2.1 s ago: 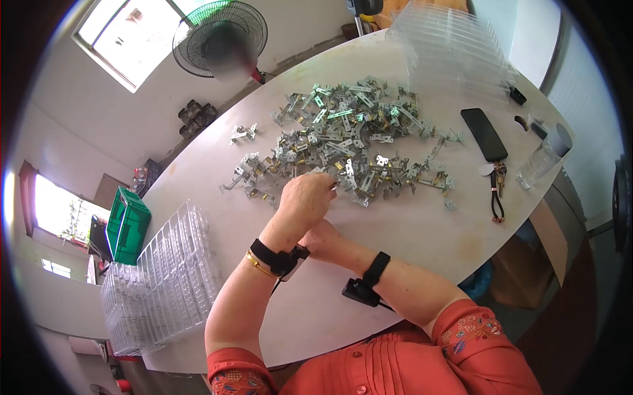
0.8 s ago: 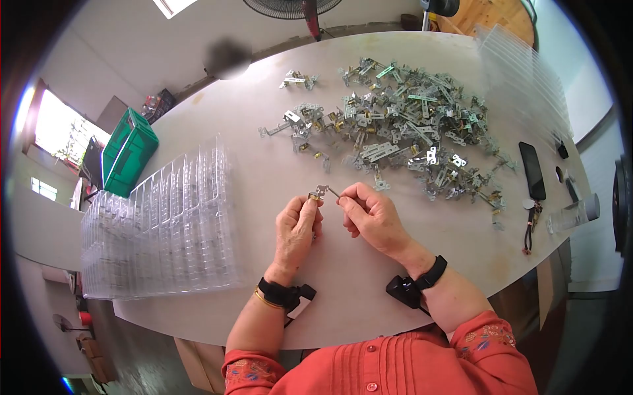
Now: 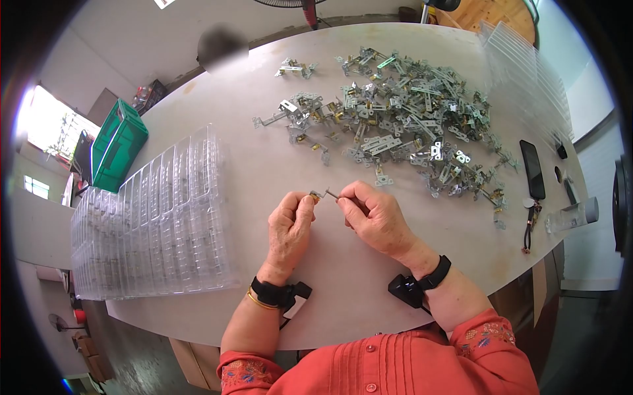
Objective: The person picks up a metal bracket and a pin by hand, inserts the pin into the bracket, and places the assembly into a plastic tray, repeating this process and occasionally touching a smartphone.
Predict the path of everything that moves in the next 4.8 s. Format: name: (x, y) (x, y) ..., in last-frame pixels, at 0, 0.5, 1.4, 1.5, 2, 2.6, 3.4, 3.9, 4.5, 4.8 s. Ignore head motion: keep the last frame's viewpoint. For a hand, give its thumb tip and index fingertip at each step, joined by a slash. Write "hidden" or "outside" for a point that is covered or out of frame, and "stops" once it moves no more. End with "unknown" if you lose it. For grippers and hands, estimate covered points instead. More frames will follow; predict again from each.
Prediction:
thin metal pin: (333, 196) (330, 193) (334, 194) (334, 194) (334, 196) (333, 199) (333, 199) (356, 172) (344, 184) (329, 201)
hinged metal bracket: (315, 198) (328, 206) (312, 203) (312, 203) (324, 203) (335, 212) (321, 209) (324, 188) (315, 207) (316, 206)
left hand: (307, 197)/(315, 202) (323, 207)/(323, 210) (301, 197)/(316, 205) (302, 197)/(317, 205) (313, 203)/(322, 210) (324, 212)/(329, 217) (311, 203)/(326, 216) (313, 205)/(313, 177) (305, 200)/(315, 189) (312, 205)/(320, 195)
right hand: (343, 203)/(343, 204) (340, 203)/(338, 199) (340, 201)/(342, 202) (341, 201)/(342, 202) (342, 199)/(343, 202) (346, 198)/(337, 206) (339, 214)/(341, 214) (362, 178)/(353, 181) (349, 189)/(345, 194) (337, 206)/(336, 209)

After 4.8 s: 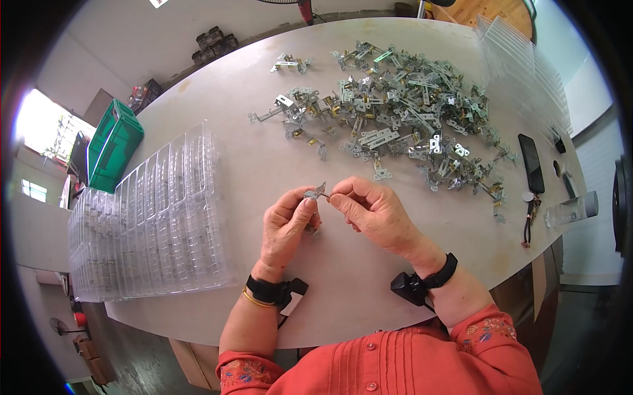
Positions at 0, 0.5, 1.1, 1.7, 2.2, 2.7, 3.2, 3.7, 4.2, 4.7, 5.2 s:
thin metal pin: (326, 196) (327, 196) (328, 197) (332, 197) (332, 190) (332, 194) (334, 199) (337, 205) (341, 182) (333, 197) (349, 174)
hinged metal bracket: (314, 201) (312, 200) (319, 204) (330, 220) (316, 205) (325, 206) (332, 211) (339, 218) (340, 216) (331, 214) (340, 203)
left hand: (310, 200)/(318, 190) (316, 201)/(318, 190) (325, 210)/(324, 198) (340, 222)/(339, 208) (312, 201)/(322, 192) (326, 210)/(330, 199) (334, 217)/(335, 207) (339, 222)/(331, 219) (339, 225)/(329, 222) (334, 216)/(323, 214) (324, 212)/(339, 210)
right hand: (335, 200)/(334, 204) (337, 201)/(339, 202) (335, 199)/(330, 195) (340, 201)/(340, 199) (341, 194)/(341, 197) (345, 191)/(342, 191) (344, 194)/(338, 200) (343, 205)/(341, 208) (344, 192)/(343, 194) (341, 196)/(341, 200) (357, 174)/(354, 177)

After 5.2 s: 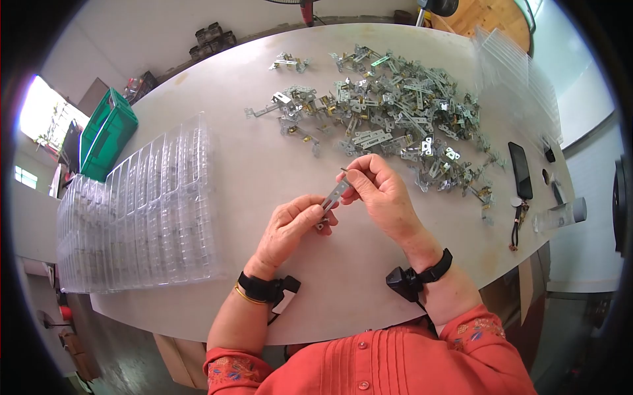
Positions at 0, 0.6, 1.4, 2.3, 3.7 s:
thin metal pin: (344, 170) (326, 184) (324, 199) (342, 167) (325, 183)
hinged metal bracket: (333, 198) (317, 180) (320, 180) (325, 195) (300, 185)
left hand: (318, 206)/(332, 205) (314, 202)/(316, 183) (320, 207)/(314, 186) (323, 209)/(322, 197) (295, 196)/(286, 190)
right hand: (352, 170)/(348, 173) (337, 189)/(338, 185) (332, 202)/(336, 201) (351, 169)/(346, 174) (335, 184)/(331, 191)

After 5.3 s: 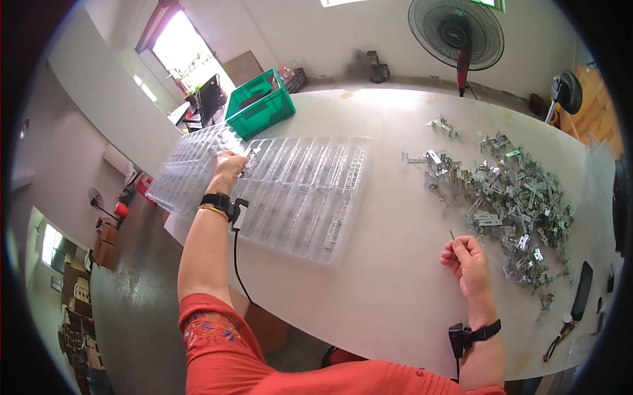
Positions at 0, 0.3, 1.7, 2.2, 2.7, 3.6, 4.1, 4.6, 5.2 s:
thin metal pin: (452, 236) (451, 237) (450, 237) (447, 238) (445, 239) (446, 239) (447, 238) (452, 237) (466, 230)
hinged metal bracket: (440, 197) (440, 197) (440, 197) (440, 197) (440, 197) (440, 197) (437, 195) (454, 215) (449, 243)
left hand: (248, 157)/(242, 160) (249, 160)/(243, 162) (253, 164)/(253, 165) (270, 144)/(270, 144) (488, 194)/(485, 181) (429, 170)/(415, 168) (427, 182)/(421, 181) (438, 210)/(426, 213) (440, 244)/(423, 247)
right hand: (457, 240)/(453, 244) (456, 240)/(452, 243) (456, 240)/(452, 244) (453, 243)/(449, 246) (451, 244)/(446, 248) (451, 244)/(446, 248) (452, 243)/(447, 247) (457, 241)/(451, 245) (471, 237)/(465, 240)

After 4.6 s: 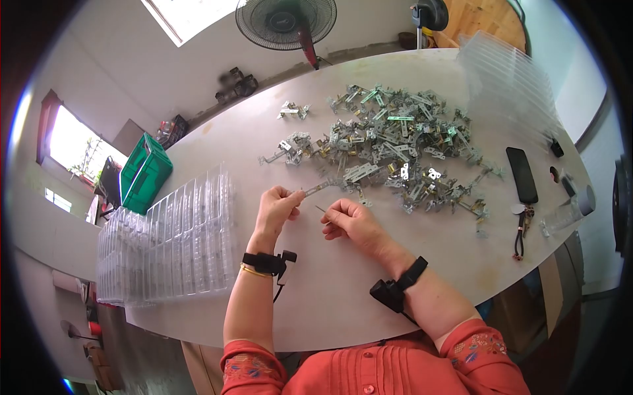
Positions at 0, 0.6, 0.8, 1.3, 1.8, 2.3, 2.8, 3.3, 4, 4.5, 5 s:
thin metal pin: (321, 209) (330, 197) (330, 197) (328, 197) (319, 208) (313, 212) (307, 220) (307, 222) (308, 226) (317, 208) (308, 219)
hinged metal bracket: (315, 189) (320, 217) (320, 217) (316, 223) (314, 236) (299, 232) (294, 229) (297, 226) (306, 231) (297, 231) (289, 232)
left hand: (302, 192)/(295, 200) (315, 222)/(304, 231) (321, 213)/(312, 221) (315, 223)/(314, 227) (312, 236)/(313, 241) (296, 225)/(308, 233) (291, 224)/(300, 228) (295, 226)/(299, 230) (310, 235)/(309, 235) (297, 228)/(304, 233) (285, 222)/(295, 227)
right hand: (328, 211)/(326, 217) (338, 201)/(334, 206) (338, 201)/(333, 206) (335, 199)/(331, 205) (326, 210)/(323, 214) (319, 214)/(316, 216) (315, 224)/(315, 227) (315, 225)/(315, 225) (315, 230)/(316, 231) (320, 214)/(321, 218) (313, 225)/(315, 229)

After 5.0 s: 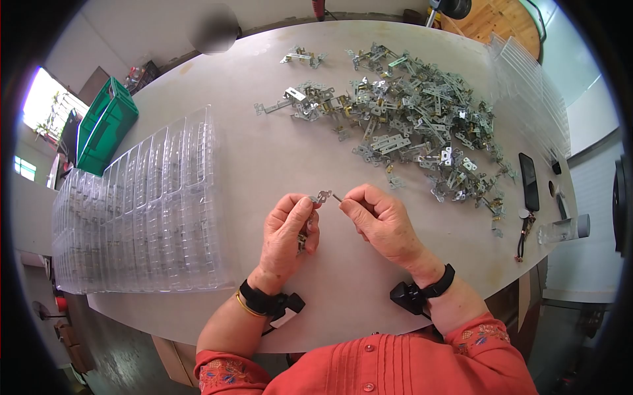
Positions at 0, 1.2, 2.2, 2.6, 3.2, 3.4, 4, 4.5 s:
thin metal pin: (337, 197) (336, 204) (340, 208) (351, 191) (357, 180) (347, 187) (333, 175) (326, 191)
hinged metal bracket: (313, 213) (334, 214) (327, 220) (331, 221) (328, 199) (320, 202) (306, 205) (310, 203)
left hand: (303, 198)/(315, 205) (326, 213)/(330, 220) (323, 210)/(329, 218) (304, 197)/(338, 209) (316, 208)/(323, 184) (305, 202)/(321, 194) (299, 195)/(315, 209) (304, 194)/(318, 210)
right hand: (346, 206)/(345, 210) (353, 198)/(340, 205) (351, 214)/(349, 214) (359, 199)/(354, 201) (365, 186)/(357, 192) (355, 192)/(349, 200) (343, 180)/(342, 188) (339, 195)/(337, 202)

